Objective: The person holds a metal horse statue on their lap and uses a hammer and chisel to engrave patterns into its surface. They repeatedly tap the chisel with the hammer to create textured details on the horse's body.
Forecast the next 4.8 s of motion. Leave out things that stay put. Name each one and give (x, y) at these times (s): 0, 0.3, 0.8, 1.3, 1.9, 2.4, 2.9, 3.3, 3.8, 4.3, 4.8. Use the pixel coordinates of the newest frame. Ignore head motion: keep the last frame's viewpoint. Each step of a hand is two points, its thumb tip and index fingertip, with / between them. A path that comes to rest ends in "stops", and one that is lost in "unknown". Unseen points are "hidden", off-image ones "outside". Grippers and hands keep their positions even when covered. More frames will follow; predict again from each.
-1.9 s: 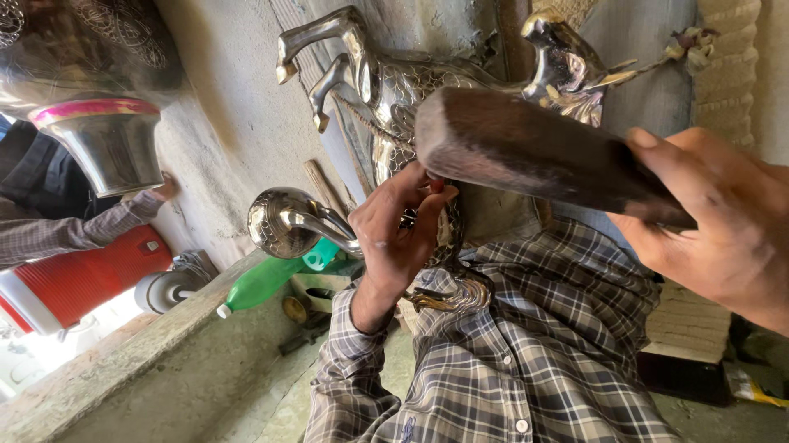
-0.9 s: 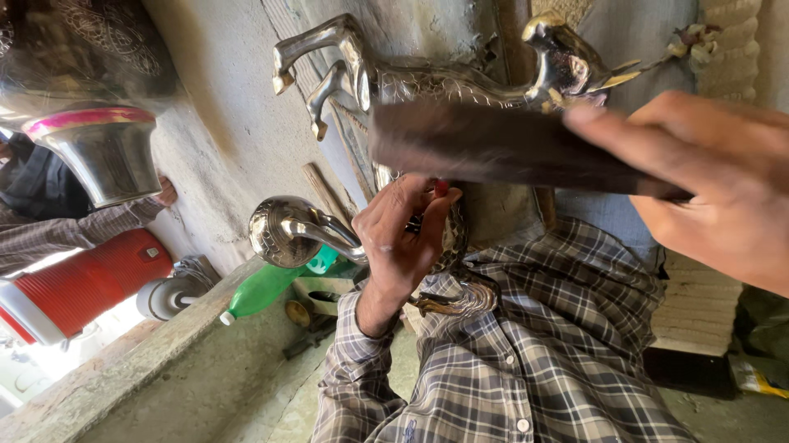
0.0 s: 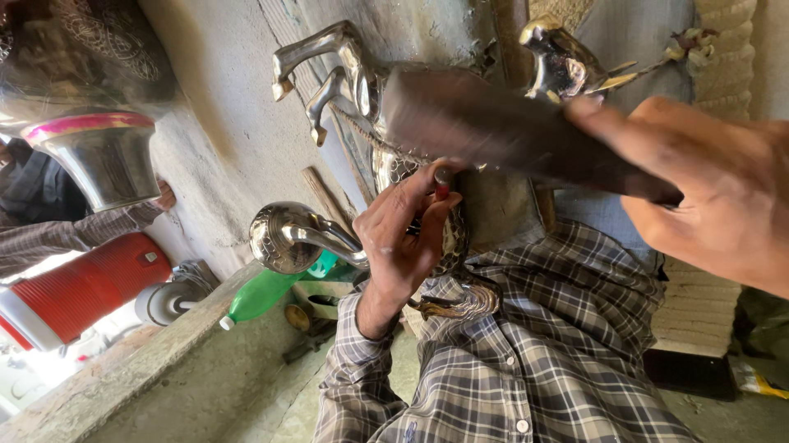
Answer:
dark wooden mallet block: (524, 133) (557, 128) (577, 159) (596, 95) (575, 94) (564, 132) (560, 115) (569, 116) (668, 83) (613, 101) (612, 94)
small red-handled chisel: (443, 185) (420, 181) (459, 169) (497, 158) (490, 157) (487, 154) (484, 151) (499, 141) (518, 129) (519, 127) (510, 126)
left hand: (445, 199)/(441, 175) (440, 185)/(417, 165) (487, 186)/(480, 157) (498, 171)/(499, 141) (488, 172)/(491, 152) (492, 161)/(496, 139) (490, 154)/(493, 119) (491, 152)/(495, 132) (515, 148)/(517, 116) (525, 131)/(523, 122) (523, 129)/(509, 120)
right hand: (633, 163)/(567, 130) (629, 167)/(626, 116) (666, 179)/(644, 148) (671, 174)/(676, 102) (659, 155)/(651, 89) (662, 142)/(643, 93) (666, 126)/(613, 92) (661, 127)/(637, 79) (705, 137)/(729, 93) (703, 123)/(663, 76) (717, 104)/(668, 78)

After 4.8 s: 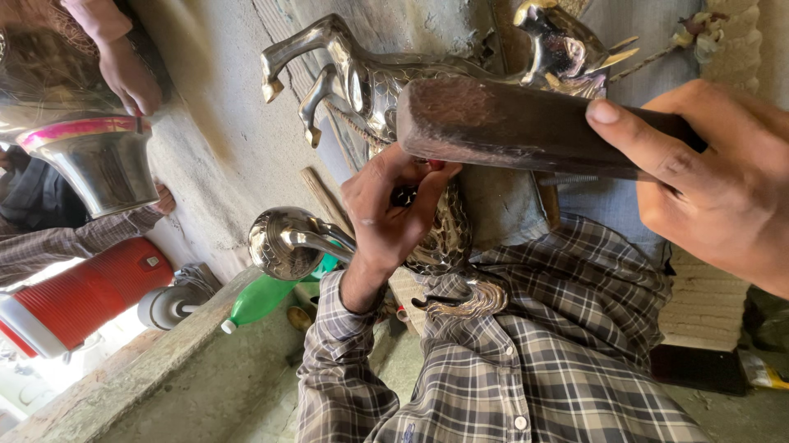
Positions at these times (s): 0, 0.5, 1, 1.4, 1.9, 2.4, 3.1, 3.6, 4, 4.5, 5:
dark wooden mallet block: (542, 128) (522, 117) (516, 123) (517, 122) (522, 100) (529, 84) (519, 104) (454, 156) (456, 184) (676, 148) (682, 113)
small red-handled chisel: (435, 165) (442, 159) (443, 154) (443, 150) (444, 145) (408, 125) (363, 134) (365, 172) (369, 249) (357, 203) (459, 143)
metal horse statue: (390, 123) (390, 123) (390, 123) (390, 123) (390, 123) (390, 123) (390, 123) (418, 199) (414, 196) (428, 125) (428, 125)
twisted rope cord: (377, 140) (377, 140) (377, 140) (377, 140) (377, 140) (377, 140) (412, 152) (418, 172) (430, 223) (466, 192) (466, 192)
left hand: (451, 167)/(431, 160) (453, 165)/(440, 132) (452, 160)/(447, 132) (451, 159)/(449, 134) (447, 155)/(446, 126) (433, 145)/(415, 109) (360, 145)/(358, 125) (366, 183)/(357, 165) (349, 258)/(376, 247) (380, 214)/(354, 192) (462, 155)/(455, 116)
right hand: (659, 135)/(593, 117) (632, 139)/(605, 101) (631, 124)/(564, 83) (616, 133)/(571, 71) (618, 118)/(572, 55) (604, 133)/(573, 70) (533, 177)/(546, 94) (475, 241)/(477, 176) (487, 257)/(486, 200) (577, 233)/(596, 221) (631, 191)/(674, 169)

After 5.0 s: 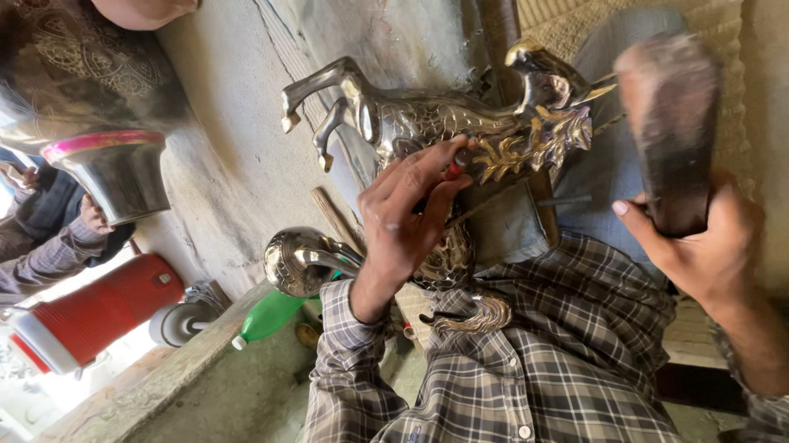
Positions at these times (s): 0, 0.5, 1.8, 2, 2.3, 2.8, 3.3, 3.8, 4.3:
dark wooden mallet block: (672, 133) (663, 118) (518, 120) (506, 131) (503, 135) (516, 94) (485, 142) (481, 126) (484, 101)
small red-handled chisel: (457, 165) (463, 159) (446, 158) (442, 167) (439, 166) (436, 161) (429, 162) (422, 164) (420, 166)
left hand: (461, 176)/(453, 140) (467, 172)/(465, 135) (449, 171)/(447, 139) (447, 174)/(448, 152) (444, 176)/(438, 149) (441, 175)/(434, 143) (431, 174)/(430, 153) (425, 178)/(424, 157) (423, 177)/(416, 154)
right hand: (627, 207)/(668, 185) (619, 196)/(650, 156) (587, 169)/(563, 108) (588, 158)/(555, 110) (589, 155)/(535, 121) (579, 151)/(534, 101) (568, 150)/(525, 104) (570, 153)/(516, 114) (553, 157)/(506, 98)

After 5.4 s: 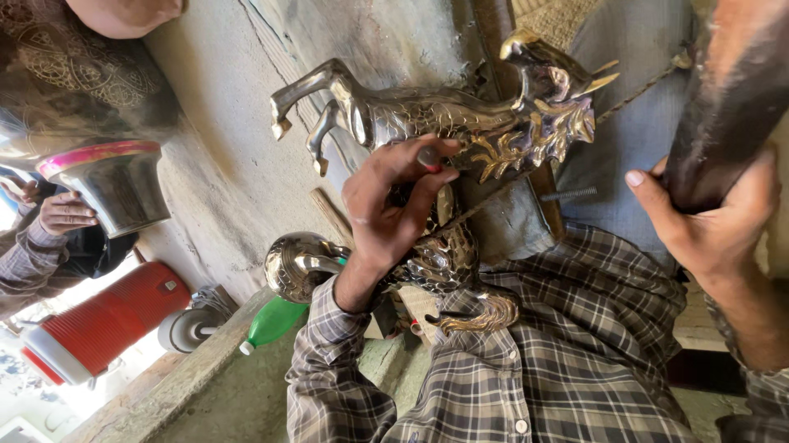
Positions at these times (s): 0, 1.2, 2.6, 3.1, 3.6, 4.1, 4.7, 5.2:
dark wooden mallet block: (734, 98) (723, 150) (731, 118) (549, 150) (560, 132) (551, 125) (573, 89) (540, 135)
small red-handled chisel: (430, 161) (489, 183) (470, 175) (463, 173) (457, 171) (457, 164) (458, 155) hidden
left hand: (448, 174)/(429, 137) (492, 190)/(489, 173) (464, 182)/(466, 163) (464, 181)/(462, 170) (458, 174)/(460, 153) (440, 168)/(454, 154) (450, 167)/(451, 144) (443, 168)/(448, 153)
right hand: (648, 182)/(696, 154) (671, 189)/(685, 184) (672, 157)/(683, 161) (652, 172)/(618, 133) (664, 153)/(608, 134) (628, 156)/(589, 126) (634, 143)/(593, 111) (635, 136)/(606, 89)

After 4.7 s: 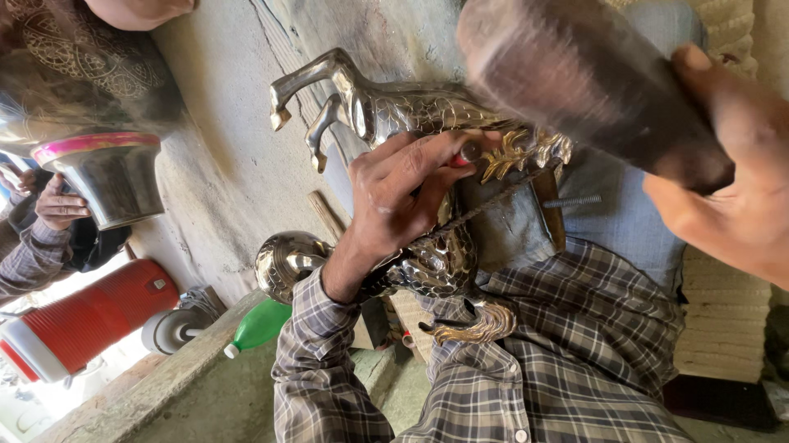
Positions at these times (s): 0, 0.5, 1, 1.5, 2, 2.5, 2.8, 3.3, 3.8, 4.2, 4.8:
dark wooden mallet block: (594, 89) (557, 135) (554, 122) (548, 138) (758, 115) (588, 92) (543, 140) (595, 88) (556, 126) (570, 138) (632, 91)
small red-handled chisel: (465, 155) hidden hidden hidden (456, 158) (461, 165) (460, 162) (459, 157) (432, 156) (411, 155) (400, 149)
left hand: (455, 169)/(458, 142) (447, 169)/(455, 151) (443, 164)/(451, 141) (436, 174)/(434, 162) (456, 174)/(452, 146) (442, 170)/(445, 155) (448, 173)/(450, 155) (447, 171)/(449, 150) (437, 167)/(440, 146) (419, 159)/(419, 144) (416, 159)/(397, 123)
right hand: (658, 151)/(617, 112) (661, 143)/(640, 80) (668, 140)/(607, 95) (648, 156)/(612, 111) (664, 163)/(680, 145) (663, 156)/(618, 116) (678, 136)/(598, 124) (659, 143)/(619, 99) (672, 139)/(628, 100) (655, 161)/(648, 112) (621, 175)/(689, 101)

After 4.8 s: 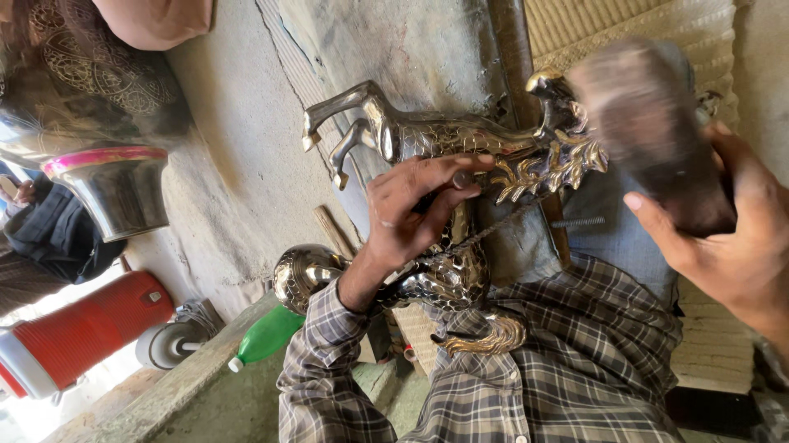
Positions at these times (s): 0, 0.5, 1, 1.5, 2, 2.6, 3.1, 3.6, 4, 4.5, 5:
dark wooden mallet block: (653, 135) (547, 167) (529, 140) (553, 88) (545, 88) (523, 135) (518, 140) (547, 107) (629, 47) (493, 111) (496, 120)
small red-handled chisel: (462, 181) (461, 178) (460, 175) (461, 164) (461, 159) (453, 170) (442, 163) (430, 154) (427, 151) (425, 155) (422, 162)
left hand: (471, 188)/(466, 161) (465, 190)/(468, 172) (462, 183)/(459, 160) (462, 182)/(456, 152) (458, 180)/(457, 148) (457, 180)/(454, 163) (449, 187)/(451, 169) (441, 173)/(431, 129) (435, 176)/(427, 135) (430, 171)/(427, 141) (430, 169)/(423, 133)
right hand: (643, 204)/(703, 147) (640, 187)/(622, 141) (632, 164)/(592, 117) (630, 149)/(594, 86) (622, 148)/(576, 84) (627, 134)/(557, 105) (627, 148)/(548, 131) (638, 144)/(610, 88) (614, 135)/(560, 84) (604, 129)/(545, 77) (595, 119)/(521, 82)

